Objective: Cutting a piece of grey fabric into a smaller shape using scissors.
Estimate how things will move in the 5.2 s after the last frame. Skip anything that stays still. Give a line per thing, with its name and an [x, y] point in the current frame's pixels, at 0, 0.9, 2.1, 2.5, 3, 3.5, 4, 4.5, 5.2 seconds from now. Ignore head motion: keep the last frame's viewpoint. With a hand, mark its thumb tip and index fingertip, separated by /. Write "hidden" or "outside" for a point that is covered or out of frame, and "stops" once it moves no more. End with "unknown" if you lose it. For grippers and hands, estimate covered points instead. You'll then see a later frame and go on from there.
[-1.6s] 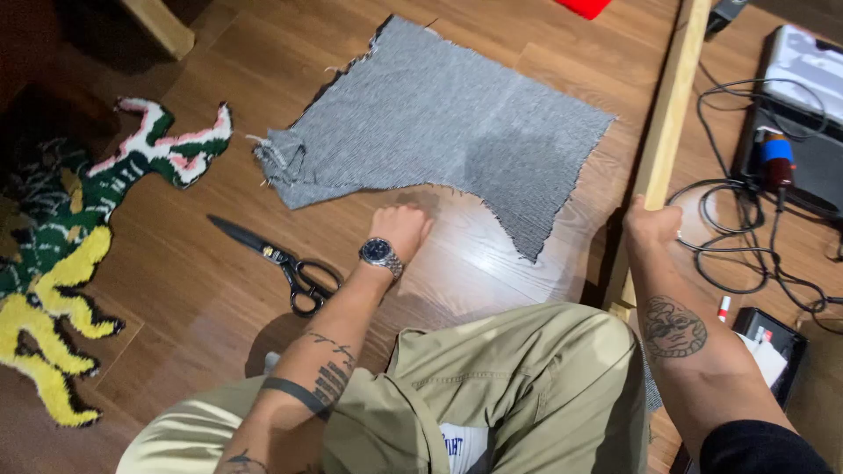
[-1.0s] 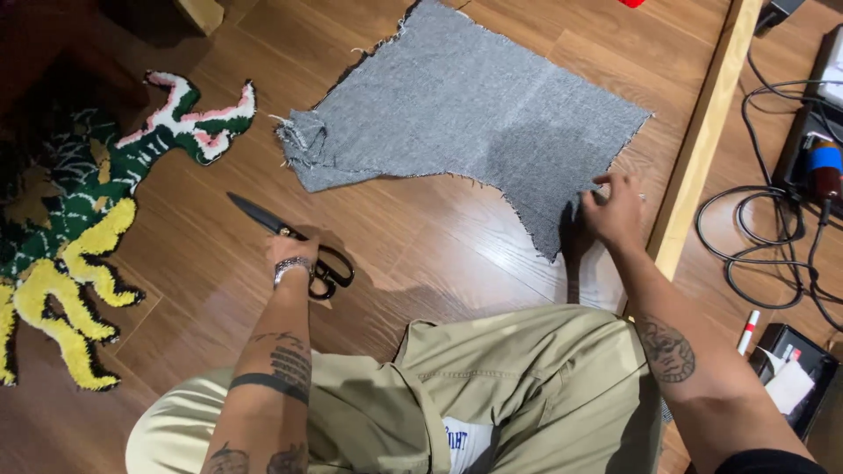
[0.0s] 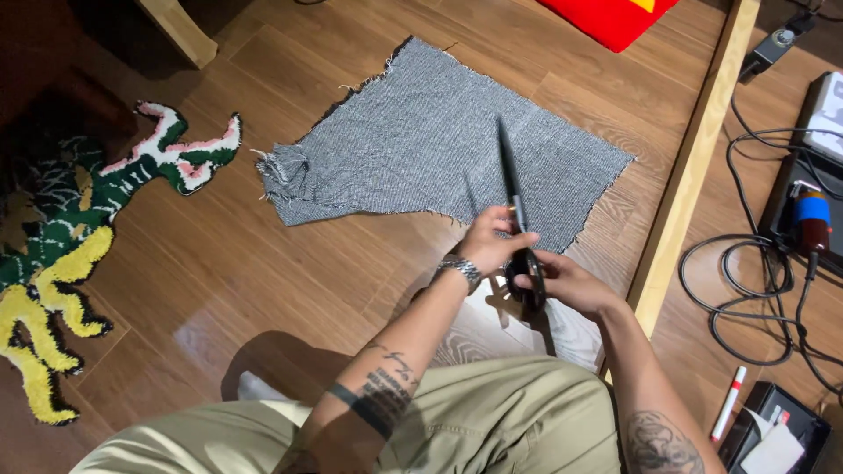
large black scissors: [519, 224] [531, 179] [450, 88] [461, 80] [541, 267] [553, 319] [536, 316] [514, 309] [502, 307]
large grey fabric piece: [448, 147] [445, 138] [432, 127] [424, 116] [438, 119] [439, 128] [440, 129] stops
left hand: [535, 235]/[512, 215] [467, 173]/[428, 142] [344, 115]/[315, 88] [414, 205]/[397, 176] [444, 254]/[418, 248] [446, 257]/[435, 255] stops
right hand: [518, 284]/[515, 264] [538, 235]/[550, 210] [479, 125]/[481, 118] [487, 133]/[490, 112] [572, 293]/[568, 313] [585, 338]/[587, 376] [564, 331]/[555, 342] [527, 328]/[526, 324] [521, 333]/[523, 351]

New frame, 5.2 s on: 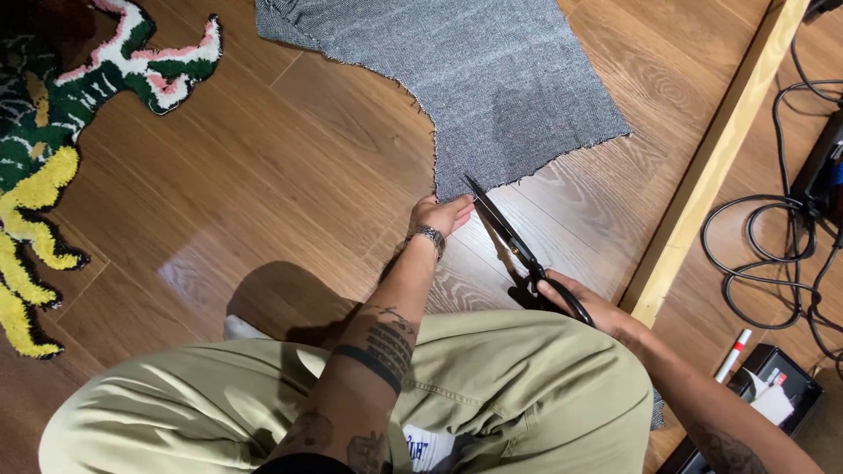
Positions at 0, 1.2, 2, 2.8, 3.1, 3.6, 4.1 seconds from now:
large black scissors: [524, 255] [522, 256] [513, 245] [507, 241] [503, 236] [498, 227] [496, 225]
right hand: [541, 284]/[539, 302] [535, 290]/[538, 305] [522, 273]/[522, 293] [518, 268]/[518, 286] [513, 260]/[515, 285] [508, 247]/[509, 270] [506, 245]/[506, 268]

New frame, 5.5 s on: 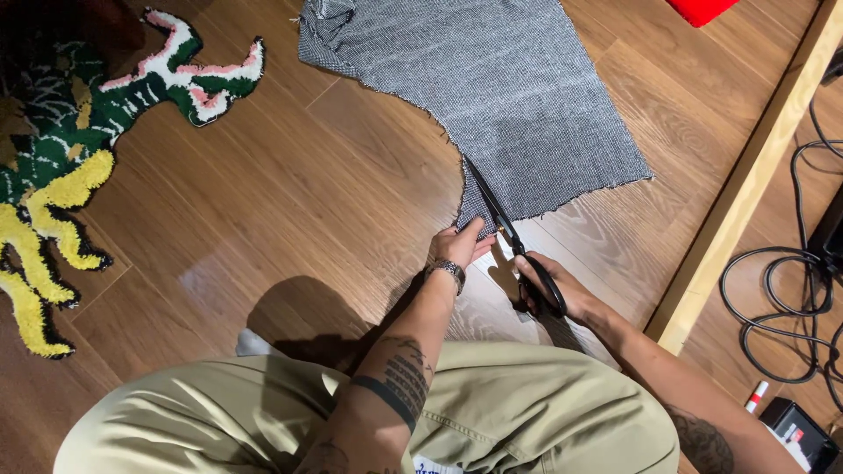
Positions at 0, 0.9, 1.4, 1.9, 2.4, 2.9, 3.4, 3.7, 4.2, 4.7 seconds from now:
large black scissors: [511, 236] [510, 236] [534, 233] [596, 218] [694, 219] [817, 245] [602, 189] [558, 192] [544, 252] [538, 244]
large grey fabric piece: [487, 87] [486, 87] [494, 72] [494, 72] [494, 72] [494, 72] [496, 55] [507, 80] [506, 91] [504, 92]
small grey fabric scrap: hidden hidden [460, 205] [446, 221] [534, 228] hidden hidden hidden hidden hidden
left hand: [480, 222]/[475, 230] [479, 222]/[474, 230] [470, 227]/[468, 232] [466, 207]/[466, 144] [542, 237]/[547, 224] [728, 407]/[726, 371] [527, 207]/[530, 173] [543, 250]/[547, 213] [456, 163]/[459, 130] [455, 163]/[456, 133]
right hand: [519, 257]/[519, 279] [521, 255]/[518, 279] [544, 257]/[541, 280] [598, 252]/[596, 263] [684, 255]/[669, 269] [809, 281]/[772, 284] [606, 218]/[595, 237] [573, 218]/[567, 238] [563, 272]/[549, 290] [552, 263]/[540, 286]

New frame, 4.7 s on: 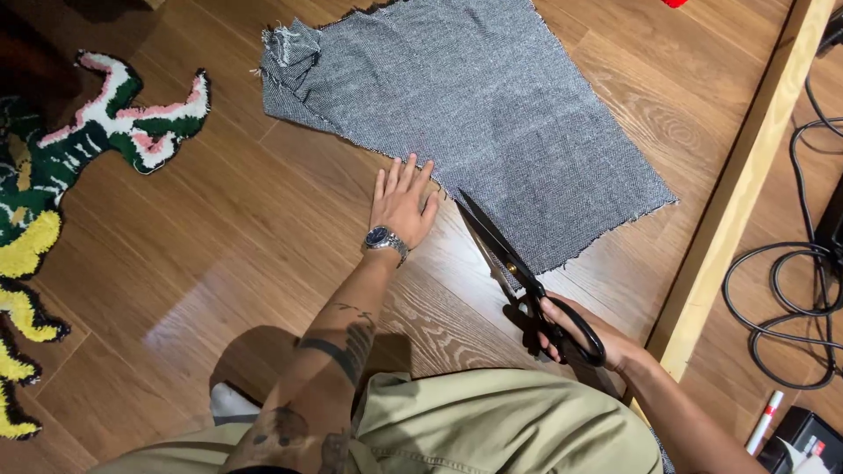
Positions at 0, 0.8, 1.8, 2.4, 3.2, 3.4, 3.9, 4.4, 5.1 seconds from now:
large black scissors: [527, 276] [520, 274] [515, 272] [509, 268] [506, 261] [508, 259] [508, 256] stops
right hand: [544, 299]/[533, 320] [537, 296]/[532, 315] [530, 294]/[528, 314] [522, 292]/[525, 311] [519, 283]/[520, 303] [527, 281]/[523, 301] [526, 278]/[523, 299] [526, 277]/[521, 294] [518, 275]/[520, 296]

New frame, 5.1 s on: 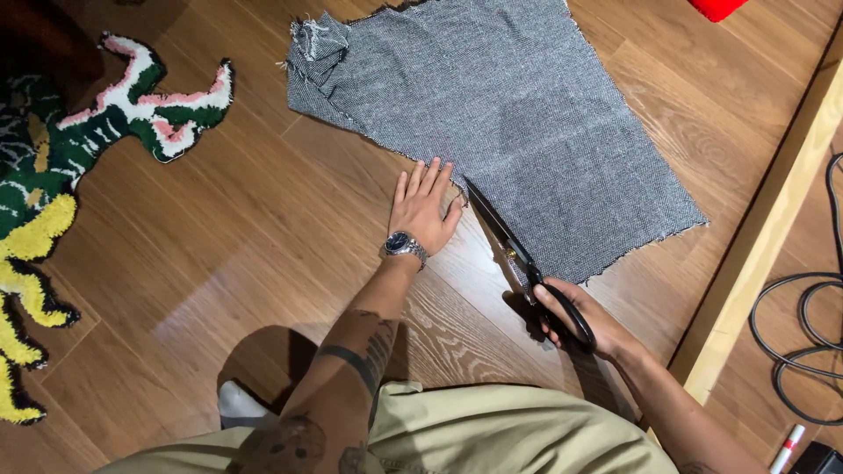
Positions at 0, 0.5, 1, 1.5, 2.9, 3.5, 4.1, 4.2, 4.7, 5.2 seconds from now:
large black scissors: [524, 262] [521, 255] [519, 252] [516, 246] [507, 241] [502, 238] [499, 228] [499, 226] [495, 225] [491, 212]
right hand: [538, 286]/[538, 308] [533, 277]/[535, 299] [531, 279]/[533, 300] [529, 271]/[529, 293] [518, 266]/[517, 286] [511, 264]/[512, 285] [509, 252]/[509, 275] [509, 249]/[508, 272] [505, 249]/[505, 270] [501, 234]/[503, 259]

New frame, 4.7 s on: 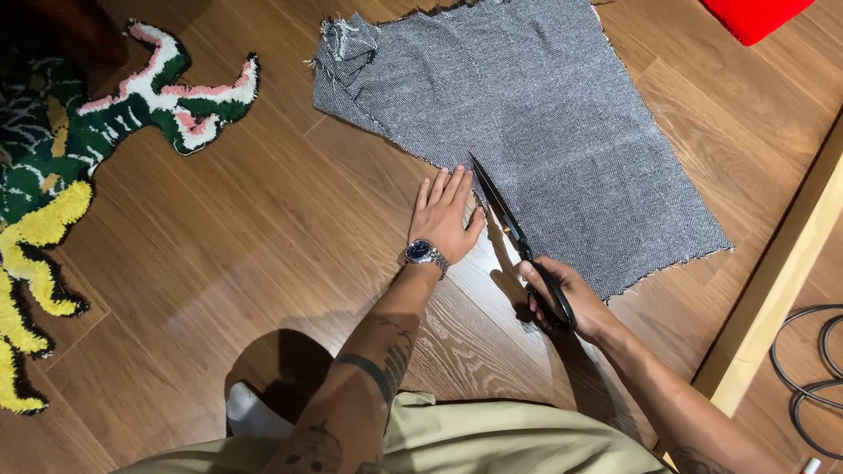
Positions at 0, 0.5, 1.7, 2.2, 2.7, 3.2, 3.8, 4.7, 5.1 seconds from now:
large black scissors: [518, 238] [514, 225] [505, 209] [503, 208] [505, 210] [495, 192] [496, 191] [490, 174] [488, 173]
right hand: [527, 264]/[525, 285] [524, 249]/[523, 274] [512, 231]/[511, 257] [510, 231]/[507, 256] [514, 232]/[512, 257] [504, 214]/[502, 241] [502, 208]/[504, 234] [497, 194]/[497, 222] [494, 191]/[491, 220]

